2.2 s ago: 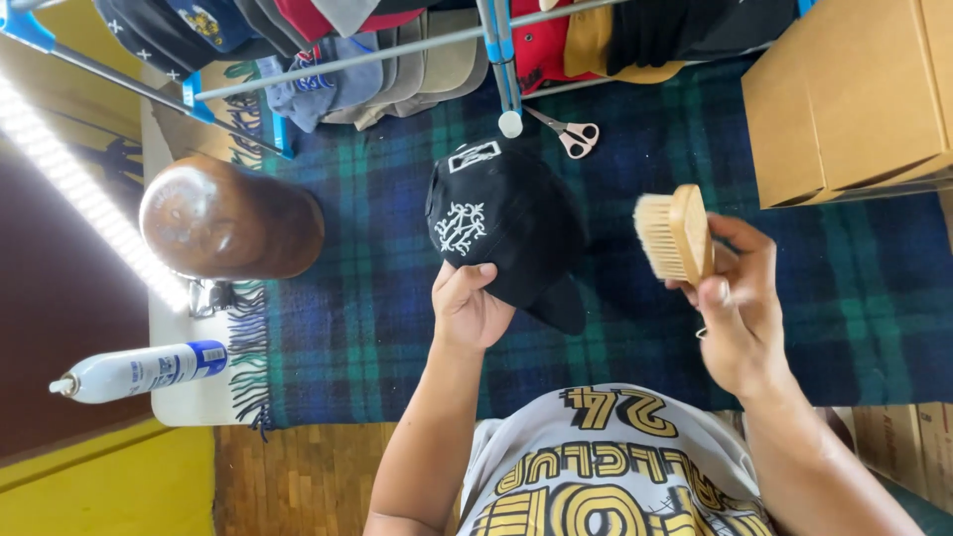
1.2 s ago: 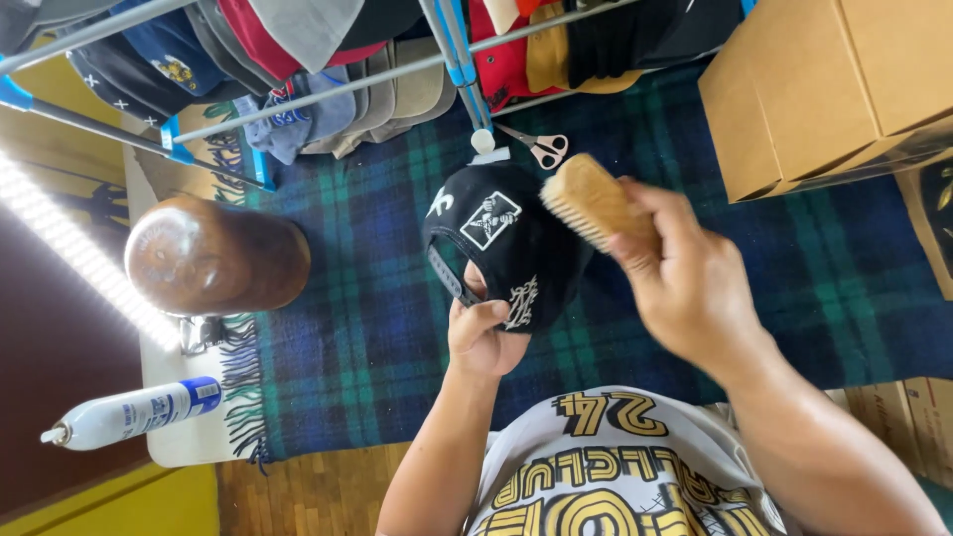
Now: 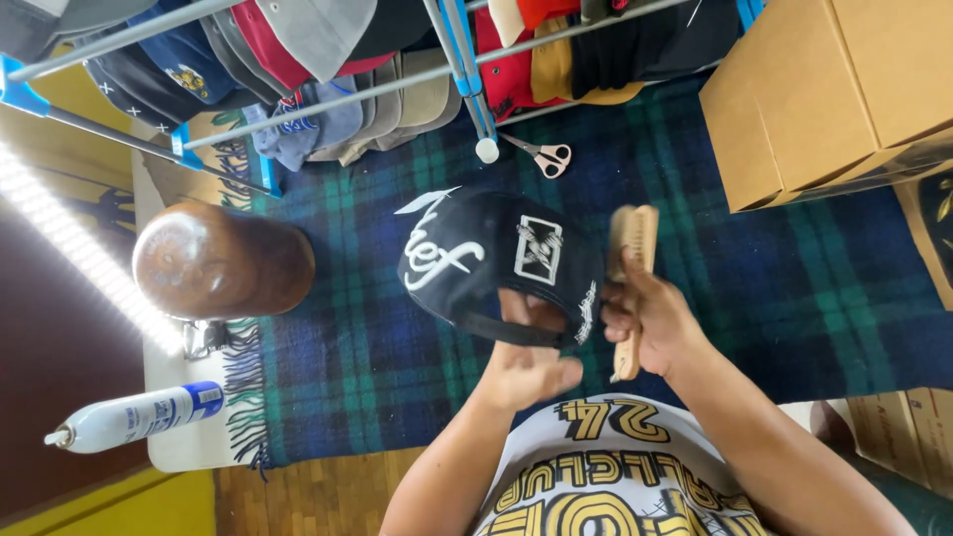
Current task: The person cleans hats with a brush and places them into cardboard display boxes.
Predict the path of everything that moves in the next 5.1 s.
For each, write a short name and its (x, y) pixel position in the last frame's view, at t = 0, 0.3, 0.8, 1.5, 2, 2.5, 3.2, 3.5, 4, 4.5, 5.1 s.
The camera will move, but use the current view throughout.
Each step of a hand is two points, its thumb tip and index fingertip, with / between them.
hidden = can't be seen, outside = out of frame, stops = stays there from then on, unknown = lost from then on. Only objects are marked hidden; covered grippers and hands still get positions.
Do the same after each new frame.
black cap with white embroidery: (502, 265) (568, 313) (529, 275) (508, 295) (524, 250) (514, 260) (520, 252) (534, 216) (553, 236) (564, 226) (559, 211)
wooden hat brush: (631, 283) (617, 229) (613, 251) (572, 235) (695, 200) (667, 244) stops
left hand: (591, 370)/(527, 317) (429, 344)/(570, 283) (563, 326)/(584, 290) (579, 321)/(583, 299) (424, 300)/(473, 273) (384, 304)/(452, 257) (366, 280)/(456, 215) (406, 269)/(477, 232) (467, 242)/(492, 229) (529, 276)/(518, 241) (477, 276)/(504, 254)
right hand: (624, 248)/(612, 276) (602, 239)/(598, 248) (619, 279)/(638, 241) (571, 265)/(592, 215) (695, 231)/(716, 202) (603, 249)/(586, 255) (599, 271)/(588, 259) (598, 283)/(597, 260) (614, 304)/(604, 292) (605, 300)/(590, 269) (642, 278)/(581, 252)

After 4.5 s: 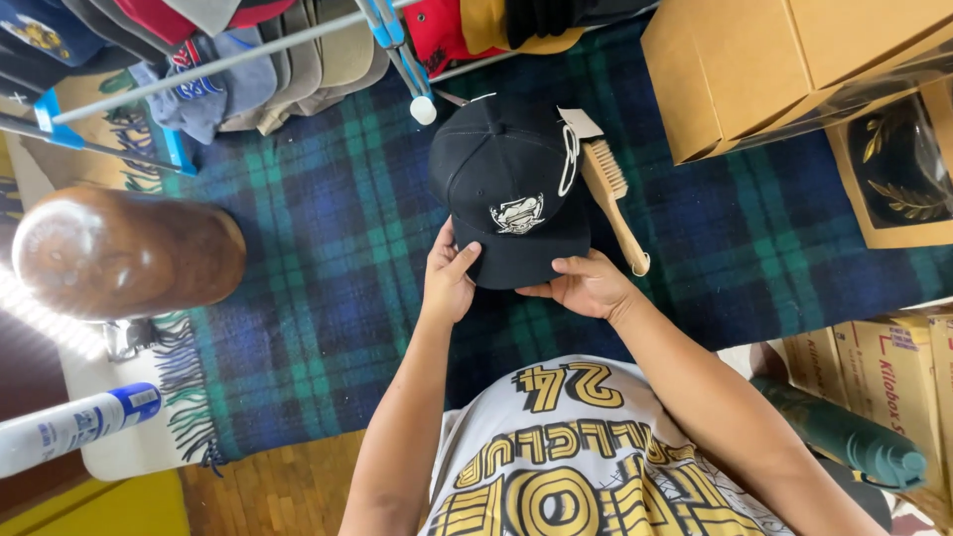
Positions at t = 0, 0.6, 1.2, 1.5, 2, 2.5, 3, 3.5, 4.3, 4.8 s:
black cap with white embroidery: (508, 188) (497, 173) (491, 176) (484, 174) (489, 175) (495, 169) (469, 160) (471, 173) (467, 213) (494, 229)
left hand: (476, 244)/(462, 207) (420, 249)/(446, 223) (424, 253)/(451, 231) (434, 256)/(443, 214) (423, 250)/(445, 220) (419, 234)/(450, 219) (436, 251)/(437, 217) (441, 252)/(442, 218) (430, 258)/(439, 238) (445, 265)/(455, 243)
right hand: (554, 264)/(537, 233) (585, 240)/(521, 216) (581, 231)/(519, 217) (565, 241)/(523, 224) (564, 239)/(521, 219) (511, 280)/(504, 255) (539, 244)/(522, 225) (559, 224)/(561, 209) (523, 275)/(521, 274) (565, 219)/(541, 201)

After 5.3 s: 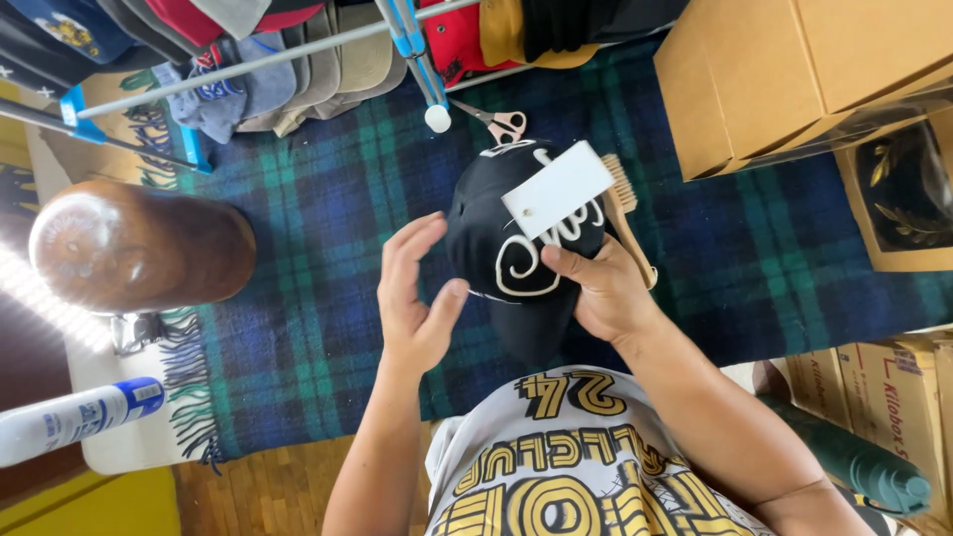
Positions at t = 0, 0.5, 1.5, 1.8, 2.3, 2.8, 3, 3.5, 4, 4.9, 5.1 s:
black cap with white embroidery: (524, 241) (497, 303) (490, 281) (474, 263) (478, 258) (479, 257) (481, 259) (477, 260) (453, 258) (450, 255) (461, 261)
wooden hat brush: (625, 216) (625, 216) (603, 186) (639, 185) (548, 283) (565, 261) (585, 224) (581, 218) (600, 209) (554, 275) (569, 250)
left hand: (464, 280)/(442, 225) (503, 319)/(497, 267) (494, 304)/(500, 306) (495, 297)/(481, 336) (518, 302)/(507, 344) (523, 300)/(505, 338) (519, 287)/(500, 338) (509, 297)/(494, 344) (494, 292)/(513, 311) (508, 294)/(516, 288) (512, 290)/(525, 299)
right hand: (544, 249)/(539, 212) (509, 297)/(498, 271) (632, 229)/(642, 209) (627, 235)/(615, 215) (553, 236)/(591, 263) (567, 212)/(610, 239) (589, 184)/(633, 213) (597, 170)/(632, 207) (605, 169)/(637, 212) (531, 227)/(582, 260) (559, 206)/(604, 237)

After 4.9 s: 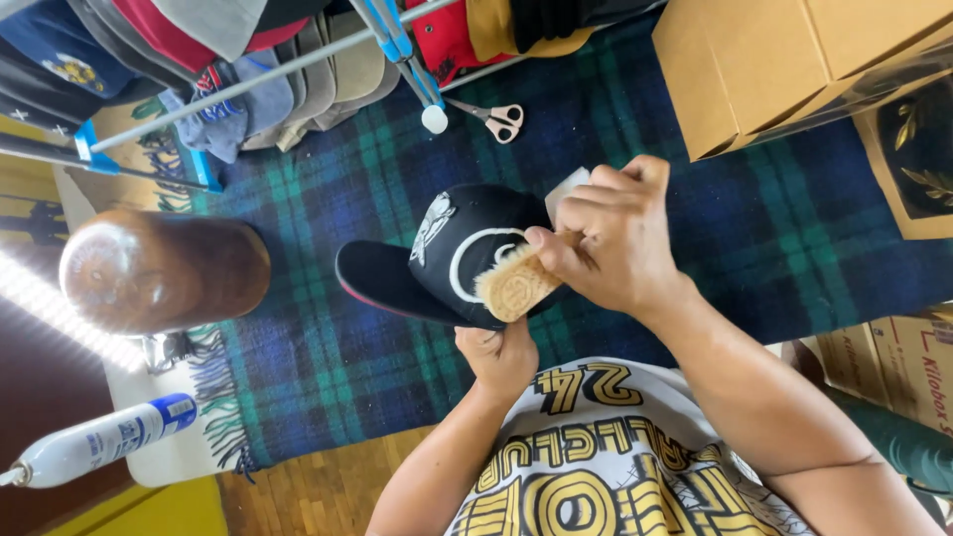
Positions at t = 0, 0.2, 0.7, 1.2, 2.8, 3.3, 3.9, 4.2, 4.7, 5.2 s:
black cap with white embroidery: (451, 258) (463, 262) (469, 260) (499, 256) (476, 261) (481, 264) (470, 258) (504, 272) (480, 257) (475, 258)
wooden hat brush: (532, 275) (549, 249) (565, 236) (659, 171) (601, 225) (614, 199) (567, 265) (643, 173) (567, 268) (560, 255)
left hand: (511, 292)/(520, 285) (515, 288)/(529, 296) (516, 278)/(536, 295) (519, 294)/(516, 273) (526, 304)/(525, 286) (519, 298)/(526, 298) (519, 306)/(514, 314) (509, 288)/(505, 263) (536, 300)/(539, 290) (526, 299)/(533, 297)
right hand: (526, 225)/(582, 254) (555, 201)/(604, 229) (574, 182)/(619, 224) (699, 121)/(723, 185) (617, 183)/(655, 221) (626, 151)/(661, 194) (589, 208)/(632, 231) (662, 121)/(692, 170) (583, 218)/(628, 242) (572, 201)/(626, 229)

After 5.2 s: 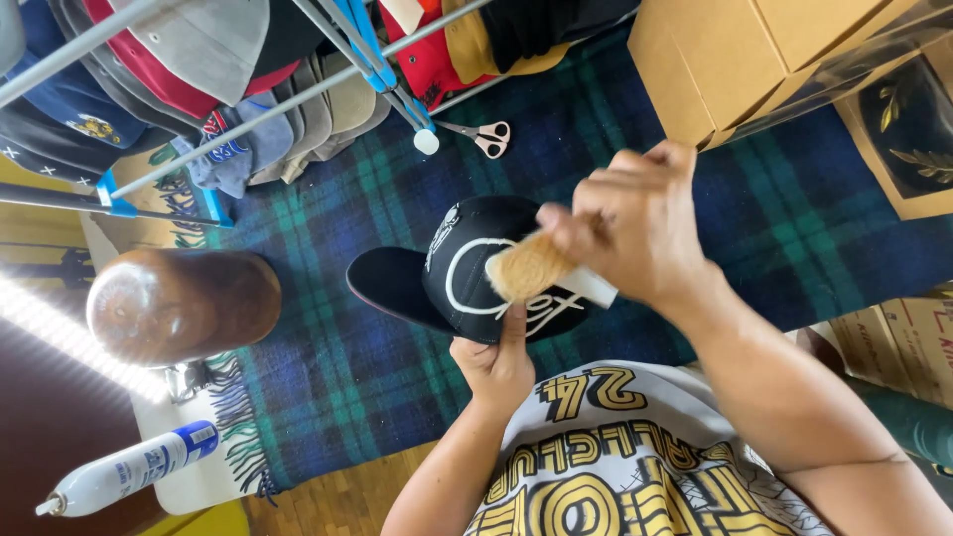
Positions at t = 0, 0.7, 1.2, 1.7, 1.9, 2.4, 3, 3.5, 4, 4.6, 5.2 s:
black cap with white embroidery: (465, 270) (464, 274) (474, 271) (479, 276) (485, 272) (504, 274) (495, 246) (491, 237) (500, 227) (480, 226) (479, 242)
wooden hat brush: (541, 261) (535, 290) (559, 249) (595, 202) (550, 289) (650, 172) (554, 271) (551, 282) (577, 267) (652, 199) (647, 206)
left hand: (516, 306)/(523, 303) (518, 310)/(524, 311) (527, 313)/(531, 324) (514, 299)/(528, 294) (520, 307)/(533, 316) (516, 301)/(516, 283) (465, 274)/(471, 236) (443, 278)/(476, 232) (455, 277)/(483, 232) (441, 283)/(464, 231) (408, 300)/(427, 217)
right hand: (545, 207)/(603, 231) (542, 219)/(596, 246) (564, 201)/(612, 233) (598, 160)/(649, 205) (553, 219)/(609, 244) (688, 112)/(717, 185) (563, 211)/(616, 243) (553, 227)/(608, 247) (591, 212)/(633, 248) (676, 155)/(689, 220) (679, 162)/(676, 216)

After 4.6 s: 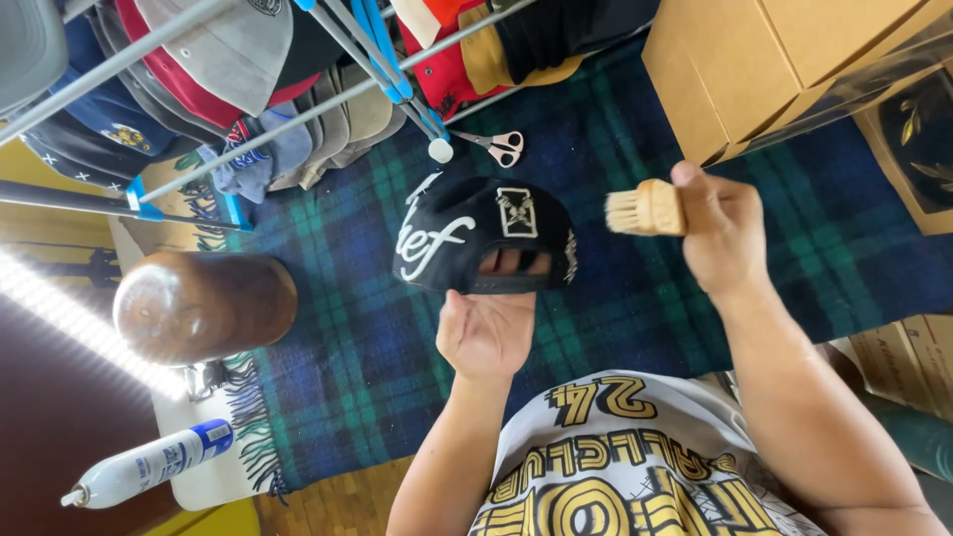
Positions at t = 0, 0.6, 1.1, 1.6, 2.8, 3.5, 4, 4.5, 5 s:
black cap with white embroidery: (485, 235) (484, 251) (495, 248) (497, 236) (508, 262) (505, 261) (509, 264) (493, 261) (491, 278)
wooden hat brush: (655, 208) (650, 216) (599, 230) (550, 296) (543, 289) (543, 328) (612, 234) (597, 240) (597, 197)
left hand: (447, 291)/(470, 240) (415, 307)/(434, 227) (426, 281)/(434, 219) (440, 278)/(457, 226) (442, 295)/(497, 258) (419, 278)/(461, 231) (394, 268)/(430, 226) (439, 296)/(463, 244) (433, 319)/(465, 259)
right hand: (679, 166)/(693, 230) (682, 172)/(679, 226) (616, 188)/(655, 228) (559, 236)/(620, 256) (550, 253)/(603, 257) (543, 285)/(604, 289) (612, 217)/(592, 256) (555, 274)/(579, 259) (608, 193)/(640, 215)

